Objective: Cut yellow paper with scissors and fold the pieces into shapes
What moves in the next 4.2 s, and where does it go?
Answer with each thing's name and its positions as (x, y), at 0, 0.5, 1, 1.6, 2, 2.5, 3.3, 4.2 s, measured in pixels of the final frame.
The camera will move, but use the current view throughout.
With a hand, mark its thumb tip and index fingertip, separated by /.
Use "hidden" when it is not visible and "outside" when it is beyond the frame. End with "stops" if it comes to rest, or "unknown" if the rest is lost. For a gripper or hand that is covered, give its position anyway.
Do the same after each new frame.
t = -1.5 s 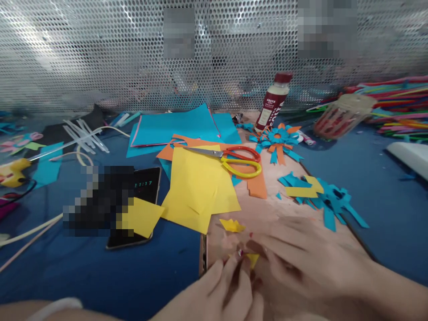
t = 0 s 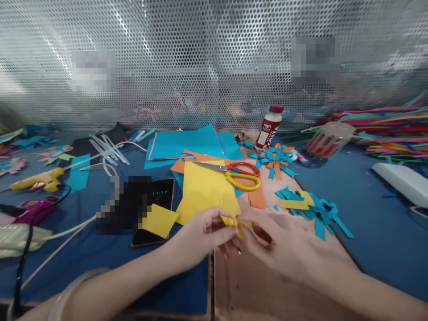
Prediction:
small folded yellow paper: (233, 225) (234, 232) (234, 237) (235, 238) (235, 240) stops
left hand: (242, 230)/(238, 230) (240, 235)/(241, 236) (236, 227)/(236, 237) (234, 226)/(231, 236) (234, 229)/(232, 240) (233, 231)/(231, 242) (235, 234)/(232, 241) (235, 235)/(232, 241)
right hand: (248, 226)/(240, 223) (241, 230)/(239, 230) (238, 229)/(237, 231) (241, 227)/(236, 234) (240, 229)/(237, 236) (240, 231)/(238, 241) (242, 236)/(238, 241) (241, 235)/(238, 241)

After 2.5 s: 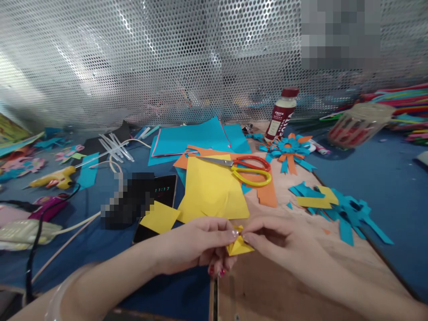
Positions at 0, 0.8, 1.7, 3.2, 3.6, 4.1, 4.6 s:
left hand: (237, 233)/(235, 245) (239, 236)/(237, 244) (240, 237)/(236, 243) (242, 231)/(236, 240) (241, 232)/(236, 241) (239, 234)/(236, 243) (235, 233)/(232, 227)
right hand: (245, 233)/(243, 244) (248, 239)/(243, 244) (247, 238)/(244, 244) (255, 233)/(246, 242) (254, 233)/(245, 241) (248, 234)/(241, 239) (241, 233)/(240, 240)

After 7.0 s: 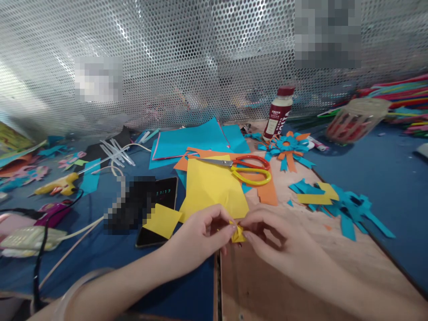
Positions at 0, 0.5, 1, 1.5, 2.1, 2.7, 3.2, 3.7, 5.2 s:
left hand: (237, 226)/(234, 231) (237, 228)/(231, 232) (238, 230)/(231, 234) (239, 235)/(233, 236) (240, 236)/(234, 241) (235, 232)/(234, 238) stops
right hand: (247, 231)/(241, 232) (248, 233)/(239, 232) (247, 234)/(238, 234) (246, 235)/(240, 236) (247, 239)/(242, 240) (246, 235)/(240, 237) (246, 236)/(237, 237) (248, 232)/(244, 240) (246, 236)/(245, 243)

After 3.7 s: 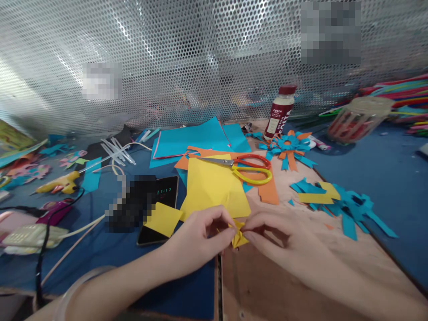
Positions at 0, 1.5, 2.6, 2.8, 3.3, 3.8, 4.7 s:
small folded yellow paper: (238, 237) (238, 240) (238, 230) (238, 230) (239, 230) (239, 225) (237, 221)
left hand: (237, 232)/(235, 236) (238, 233)/(234, 237) (236, 233)/(237, 233) (236, 234)/(237, 234) (235, 235)/(237, 235) (239, 230)/(232, 223) (239, 223)/(235, 214)
right hand: (249, 231)/(245, 238) (247, 235)/(246, 242) (247, 229)/(243, 234) (247, 230)/(245, 236) (246, 230)/(248, 238) (250, 214)/(246, 229) (256, 228)/(248, 227)

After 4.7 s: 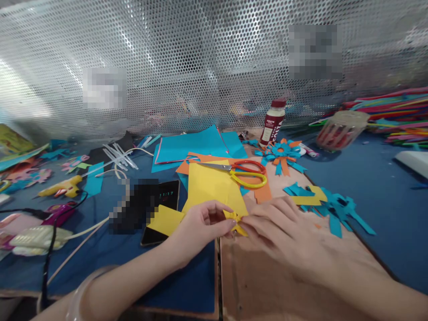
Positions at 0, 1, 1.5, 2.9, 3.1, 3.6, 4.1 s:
left hand: (236, 221)/(233, 214) (237, 229)/(233, 225) (236, 229)/(234, 222) (235, 228)/(236, 223) (235, 229)/(237, 223) (234, 228)/(237, 223) (232, 226)/(234, 224)
right hand: (251, 224)/(245, 225) (243, 218)/(244, 227) (248, 224)/(242, 227) stops

